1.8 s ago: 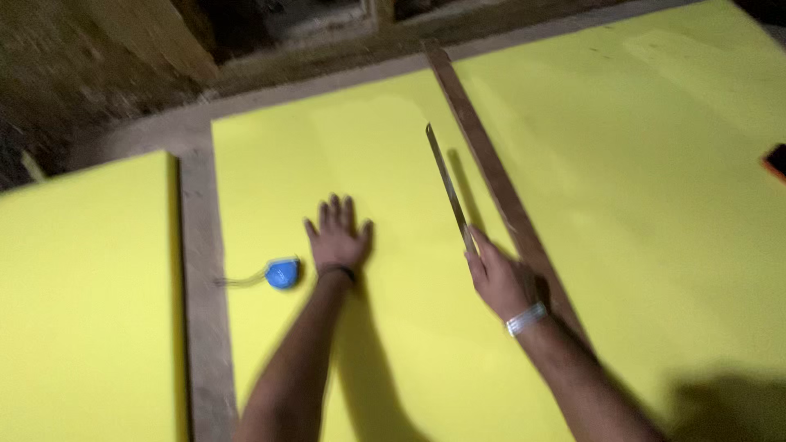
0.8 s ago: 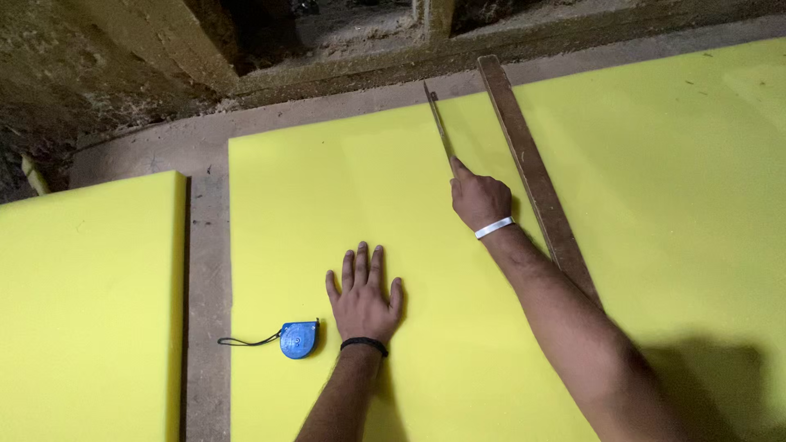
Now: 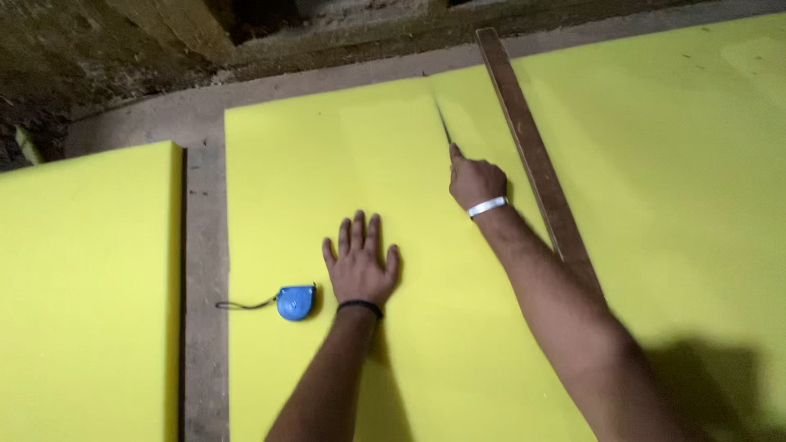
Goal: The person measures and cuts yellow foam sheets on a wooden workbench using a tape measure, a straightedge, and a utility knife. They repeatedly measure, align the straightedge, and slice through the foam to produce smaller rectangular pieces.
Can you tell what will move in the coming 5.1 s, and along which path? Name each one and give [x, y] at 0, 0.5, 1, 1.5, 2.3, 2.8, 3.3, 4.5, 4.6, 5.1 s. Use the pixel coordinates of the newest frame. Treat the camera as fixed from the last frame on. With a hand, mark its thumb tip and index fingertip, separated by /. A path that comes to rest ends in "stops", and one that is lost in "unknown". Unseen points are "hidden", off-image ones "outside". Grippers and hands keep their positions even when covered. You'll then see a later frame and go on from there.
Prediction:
long metal cutting blade: [445, 128] [486, 246] [520, 361] outside outside [423, 359] [324, 373] outside outside [575, 430]
blue tape measure: [295, 302] [295, 302] [295, 302] [295, 302] [295, 302] [295, 302] [295, 302] [266, 266] [273, 268] [233, 302]
wooden straightedge: [550, 203] [550, 203] [550, 203] [550, 203] [550, 203] [550, 203] [550, 203] [550, 203] [550, 203] [556, 283]
large yellow foam sheet: [528, 246] [528, 246] [528, 246] [528, 246] [528, 246] [528, 246] [528, 246] [528, 246] [528, 246] [715, 262]
rectangular yellow foam piece: hidden hidden hidden hidden [386, 366] outside outside [16, 435] stops
left hand: [392, 248]/[371, 215] [407, 255]/[378, 215] [476, 440]/[441, 385] outside outside/[286, 433] outside outside [294, 255]/[279, 213] [295, 263]/[279, 224] [298, 341]/[291, 324]
right hand: [456, 168]/[453, 147] [495, 303]/[496, 275] [531, 432]/[536, 396] outside outside [456, 427]/[454, 422] outside outside outside outside

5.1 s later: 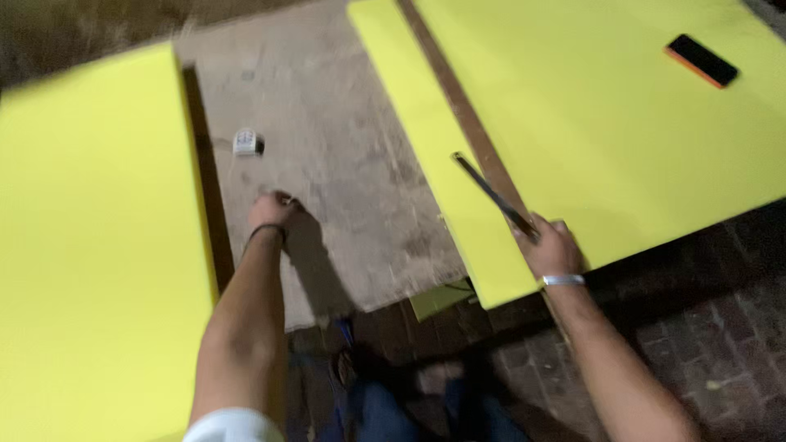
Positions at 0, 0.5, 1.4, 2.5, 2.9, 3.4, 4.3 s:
long metal cutting blade: [494, 196] [456, 170] [521, 170] [539, 145] [578, 114] [555, 134] [584, 117]
blue tape measure: [246, 144] [246, 144] [381, 173] [572, 205] [459, 226] [421, 235] [416, 229]
wooden straightedge: [494, 172] [471, 152] [521, 121] [711, 119] stops
large yellow foam sheet: [596, 123] [560, 116] [578, 128] [570, 141] stops
left hand: [295, 205]/[288, 199] [274, 200]/[261, 185] [374, 166]/[381, 172] [548, 210]/[528, 200] [458, 229]/[437, 229] [412, 238]/[411, 235] [405, 235]/[405, 233]
right hand: [517, 238]/[535, 223] [474, 201]/[501, 178] [545, 196]/[567, 179] [550, 209]/[547, 214] [547, 187]/[559, 184] [563, 183]/[569, 184] [598, 166]/[603, 168]

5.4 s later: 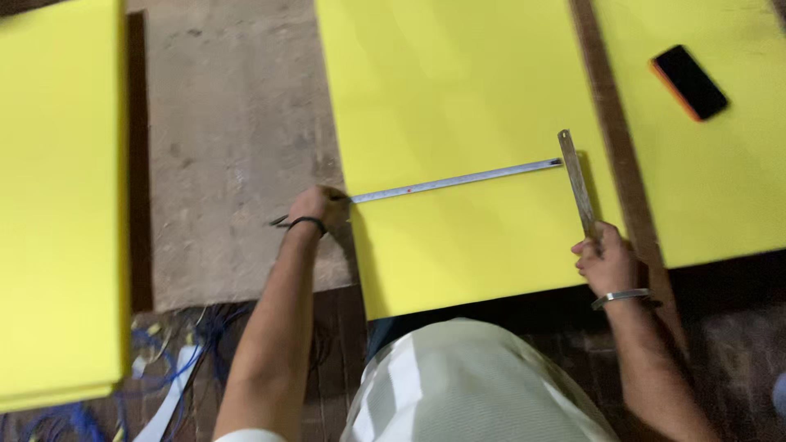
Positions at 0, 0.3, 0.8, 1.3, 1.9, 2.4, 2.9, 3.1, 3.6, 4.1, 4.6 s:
long metal cutting blade: [580, 190] [580, 199] [579, 194] [575, 194] [554, 112] [519, 72] [524, 44] [538, 36] [520, 27] [603, 45] [592, 85]
blue tape measure: [334, 203] [337, 200] [340, 199] [340, 196] [309, 108] [307, 49] [306, 51] [308, 51] [305, 49] [307, 60] [325, 123]
wooden straightedge: [620, 153] [620, 153] [620, 153] [620, 153] [620, 153] [620, 153] [620, 153] [620, 153] [620, 153] [590, 17] [622, 42]
left hand: [338, 198]/[340, 197] [343, 202]/[342, 200] [343, 202]/[344, 198] [346, 199]/[344, 196] [320, 118]/[318, 118] [323, 64]/[319, 65] [320, 68]/[319, 66] [322, 64]/[315, 66] [318, 67]/[314, 67] [316, 72]/[315, 72] [333, 125]/[313, 104]
right hand: [586, 243]/[595, 222] [594, 251]/[600, 228] [592, 243]/[597, 223] [596, 251]/[600, 232] [550, 152]/[554, 139] [520, 106]/[522, 96] [532, 88]/[537, 74] [546, 81]/[550, 65] [536, 67]/[543, 54] [606, 99]/[616, 83] [594, 127]/[615, 109]

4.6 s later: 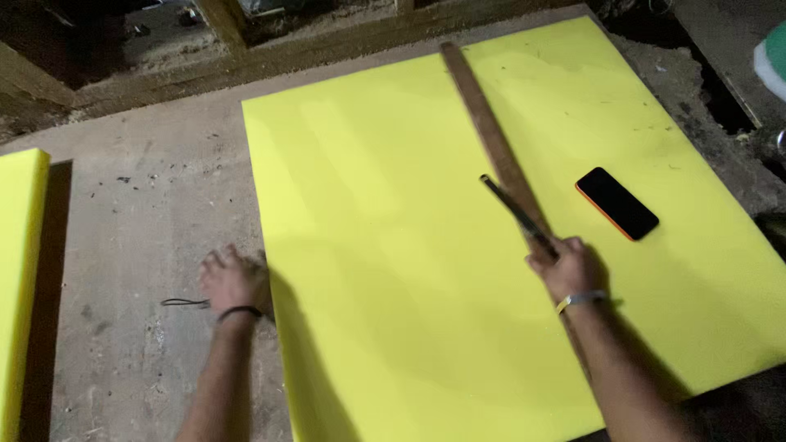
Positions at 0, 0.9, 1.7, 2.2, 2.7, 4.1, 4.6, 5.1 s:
long metal cutting blade: [518, 217] [456, 217] [484, 229] [515, 313] [522, 313] [555, 292] [444, 211] [416, 100]
blue tape measure: [248, 273] [227, 287] stops
wooden straightedge: [531, 219] [487, 222] [497, 246] [508, 272] [515, 285] [514, 267] [489, 220] [483, 214]
left hand: [263, 263]/[240, 243] [398, 268]/[373, 243] [398, 271]/[370, 245] [481, 328]/[480, 294] [494, 336]/[489, 300] [483, 312]/[478, 289] [476, 149]/[468, 133] [474, 117]/[470, 114]
right hand: [525, 260]/[543, 240] [479, 249]/[501, 219] [495, 271]/[517, 248] [526, 369]/[550, 340] [534, 366]/[557, 338] [563, 351]/[562, 332] [483, 270]/[483, 246] [434, 153]/[442, 147]

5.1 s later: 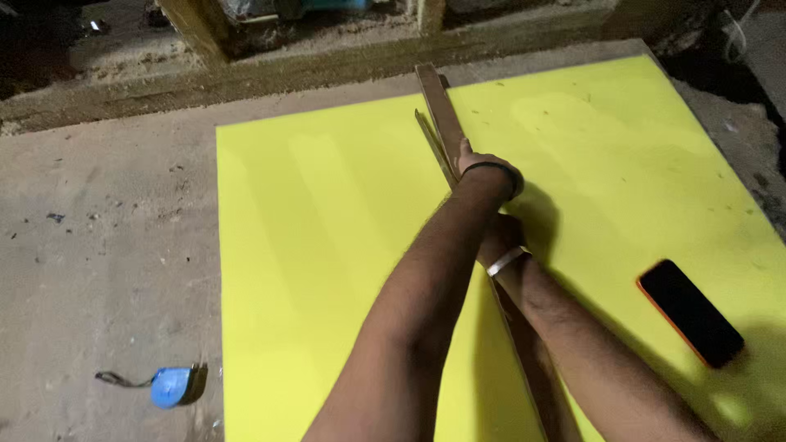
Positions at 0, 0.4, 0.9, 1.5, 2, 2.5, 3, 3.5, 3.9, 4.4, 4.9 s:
long metal cutting blade: [436, 150] [436, 126] [444, 156] [468, 224] [531, 424] outside outside outside [614, 376] [436, 110] [428, 99]
wooden straightedge: [504, 289] [504, 291] [495, 291] [511, 318] [511, 318] [511, 318] [513, 362] [543, 338] [535, 289] [530, 223] [530, 223]
left hand: [507, 180]/[501, 173] [487, 194]/[485, 181] [504, 191]/[494, 176] [429, 417]/[400, 363] [430, 418]/[403, 363] [430, 426]/[405, 372] [421, 415]/[394, 363] [426, 351]/[395, 306] [425, 343]/[394, 300] stops
right hand: [453, 218]/[463, 208] [455, 203]/[462, 186] [468, 239]/[471, 212] [482, 291]/[479, 263] outside outside outside outside outside [451, 156]/[455, 126] [439, 147]/[439, 125]

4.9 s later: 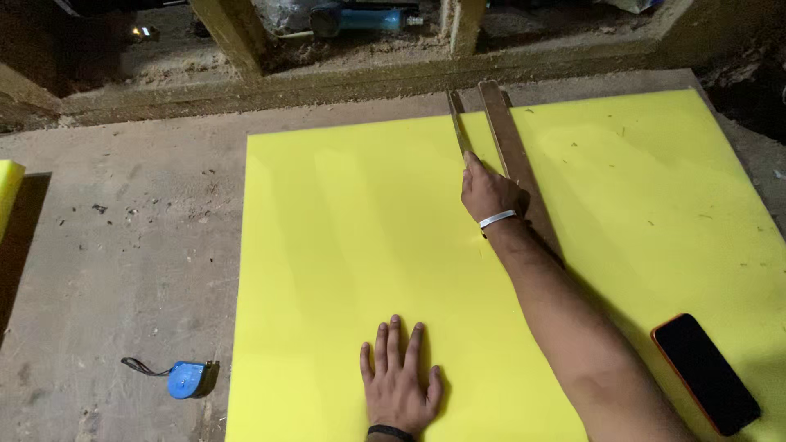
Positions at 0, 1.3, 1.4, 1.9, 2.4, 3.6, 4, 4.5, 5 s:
long metal cutting blade: [458, 126] [451, 134] [452, 134] [460, 163] [490, 288] outside outside outside outside
left hand: [434, 367]/[414, 323] [431, 361]/[410, 318] [431, 362]/[410, 319] [430, 365]/[411, 322] [438, 369]/[416, 322] outside outside outside outside
right hand: [465, 174]/[467, 152] [462, 187]/[465, 162] [464, 186]/[466, 163] [467, 211]/[469, 185] [499, 356]/[501, 322] outside outside outside outside

